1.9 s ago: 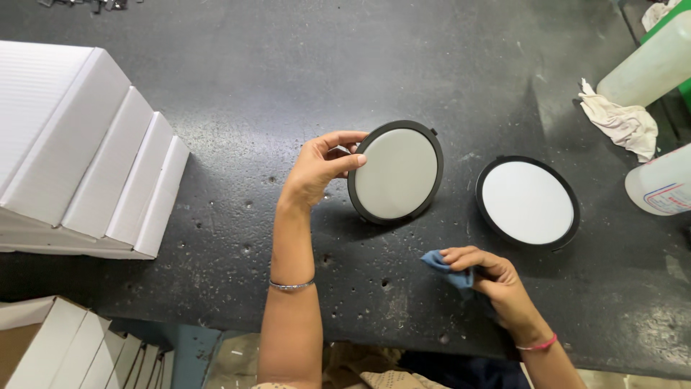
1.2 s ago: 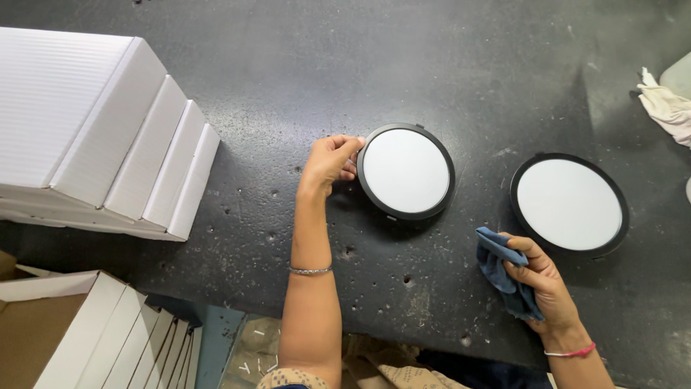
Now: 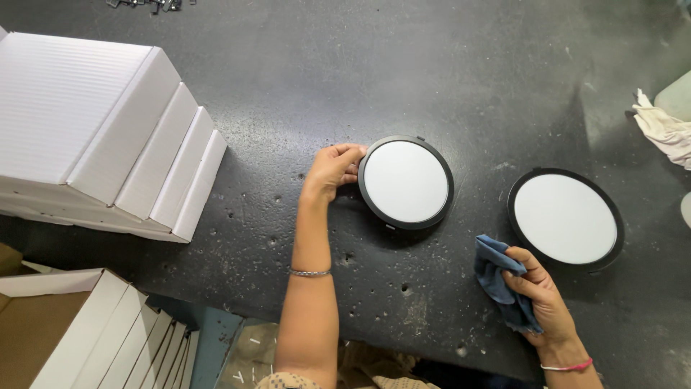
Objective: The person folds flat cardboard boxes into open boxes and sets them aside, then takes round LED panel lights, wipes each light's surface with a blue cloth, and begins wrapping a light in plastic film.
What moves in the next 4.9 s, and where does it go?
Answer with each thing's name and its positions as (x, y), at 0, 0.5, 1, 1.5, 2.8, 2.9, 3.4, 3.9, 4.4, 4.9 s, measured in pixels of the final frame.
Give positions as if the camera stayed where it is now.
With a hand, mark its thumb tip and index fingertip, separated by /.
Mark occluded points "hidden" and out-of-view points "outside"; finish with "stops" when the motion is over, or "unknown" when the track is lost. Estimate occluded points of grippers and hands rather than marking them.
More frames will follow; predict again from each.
round black-rimmed LED panel light: (406, 183) (407, 184) (405, 184) (404, 184) (404, 184) (405, 184) (403, 183) (404, 183) (424, 185) (426, 186)
left hand: (363, 149)/(367, 152) (376, 143)/(371, 148) (363, 148)/(370, 149) (375, 149)/(368, 153) (368, 156)/(367, 152) (367, 158)/(366, 152) (367, 159)/(368, 151) (374, 165)/(373, 147) (395, 177)/(401, 145) (396, 185)/(404, 148)

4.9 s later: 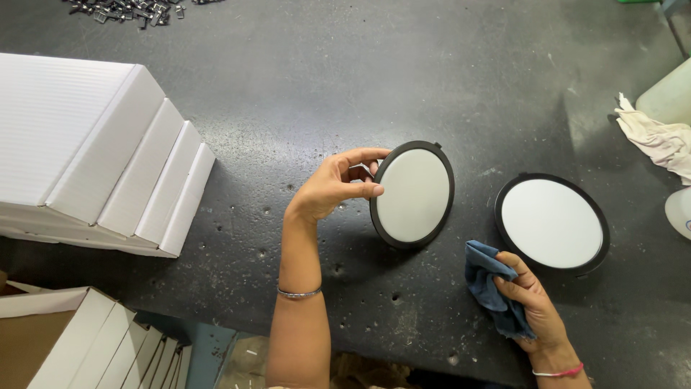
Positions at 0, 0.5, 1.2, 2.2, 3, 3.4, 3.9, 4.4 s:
round black-rimmed LED panel light: (412, 194) (414, 196) (369, 172) (349, 162) stops
round black-rimmed LED panel light: (552, 223) (552, 223) (552, 223) (532, 220) (543, 220) stops
blue cloth: (492, 287) (491, 286) (489, 290) (575, 212) (492, 241) (592, 250) (555, 251) (586, 235)
left hand: (383, 194)/(390, 157) (382, 191)/(386, 163) (325, 161)/(328, 149) (496, 231)/(488, 192) (470, 193)/(462, 187) (485, 219)/(484, 197) stops
right hand: (500, 279)/(495, 259) (499, 280)/(495, 259) (498, 288)/(496, 264) (574, 233)/(586, 206) (527, 262)/(483, 245) (617, 273)/(591, 241) (587, 286)/(553, 248) (610, 258)/(585, 227)

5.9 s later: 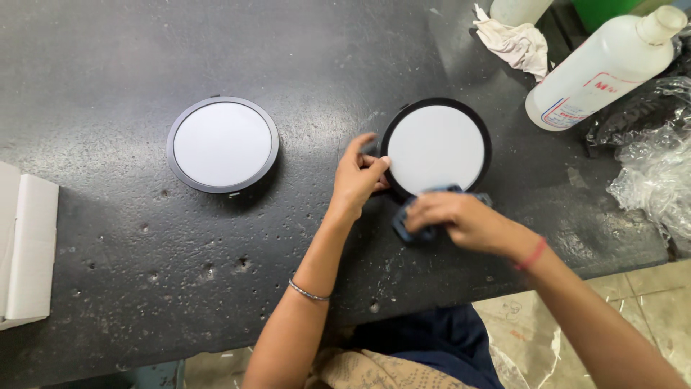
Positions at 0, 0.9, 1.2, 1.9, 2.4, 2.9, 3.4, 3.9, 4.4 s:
round black-rimmed LED panel light: (222, 145) (222, 145) (222, 145) (222, 145) (222, 145) (222, 145) (222, 145) (216, 143) (327, 111)
round black-rimmed LED panel light: (435, 150) (416, 126) (410, 122) (409, 125) (408, 126) (407, 127) (445, 100) stops
blue cloth: (416, 219) (389, 152) (365, 128) (428, 150) (376, 97) (418, 182) (489, 221) (472, 221) (539, 227)
left hand: (384, 156)/(372, 138) (377, 149)/(369, 149) (376, 149)/(366, 148) (384, 151)/(361, 122) (379, 143)/(363, 120) (374, 148)/(359, 121) (403, 148)/(373, 110) (176, 138)/(144, 136) (305, 146)/(269, 122)
right hand: (456, 226)/(410, 228) (411, 167)/(388, 149) (385, 141)/(365, 124) (447, 169)/(430, 145) (396, 103)/(375, 91) (460, 188)/(419, 185) (528, 239)/(491, 223) (504, 239)/(476, 219) (550, 222)/(548, 201)

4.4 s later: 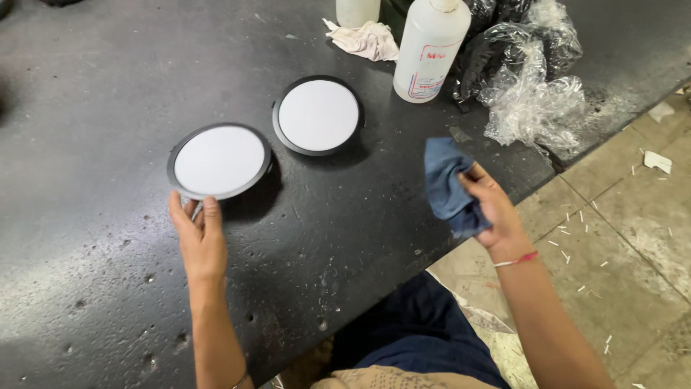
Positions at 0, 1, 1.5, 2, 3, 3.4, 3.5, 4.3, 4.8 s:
round black-rimmed LED panel light: (219, 160) (240, 152) (240, 152) (240, 152) (225, 102) (222, 92) stops
round black-rimmed LED panel light: hidden outside outside outside (206, 266) (232, 250) stops
blue cloth: (450, 186) (380, 198) (383, 203) (385, 208) (253, 157) (262, 188) (250, 203) (200, 276) (275, 224)
left hand: (210, 199)/(169, 191) (48, 150)/(34, 157) outside (1, 131)/(23, 138) (211, 308)/(219, 320) (214, 291)/(200, 280) (220, 291)/(199, 272) (177, 301)/(197, 272) (215, 288)/(198, 267)
right hand: (456, 179)/(448, 161) (390, 191)/(382, 175) unknown

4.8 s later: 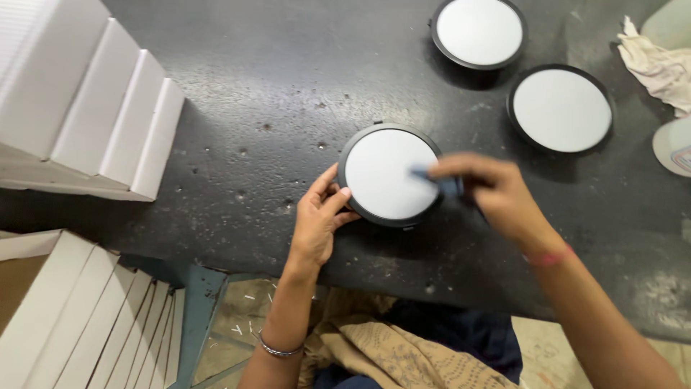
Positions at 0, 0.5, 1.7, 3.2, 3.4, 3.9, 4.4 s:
round black-rimmed LED panel light: (391, 175) (392, 173) (391, 172) (415, 169) (445, 133) (459, 118) (459, 118)
blue cloth: (443, 182) (378, 277) (404, 235) (476, 276) (493, 271) outside (625, 178)
left hand: (348, 192)/(343, 165) (349, 194)/(343, 166) (348, 192)/(341, 167) (356, 173)/(356, 157) (380, 148)/(371, 124) (361, 131)/(348, 105) (354, 135)/(344, 116)
right hand: (474, 202)/(433, 181) (432, 276)/(382, 266) (435, 248)/(392, 252) (502, 282)/(468, 275) (522, 291)/(493, 269) outside (662, 173)/(680, 164)

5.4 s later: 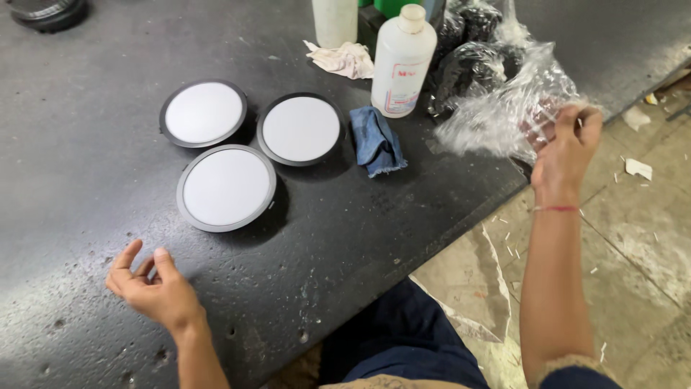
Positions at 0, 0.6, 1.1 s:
clear plastic film: (507, 113) (255, 247) (158, 321)
left hand: (165, 249)/(142, 243) (227, 308)/(194, 298) (184, 366)/(171, 364)
right hand: (566, 102)/(564, 108) (271, 157)/(279, 160) (165, 247)/(168, 232)

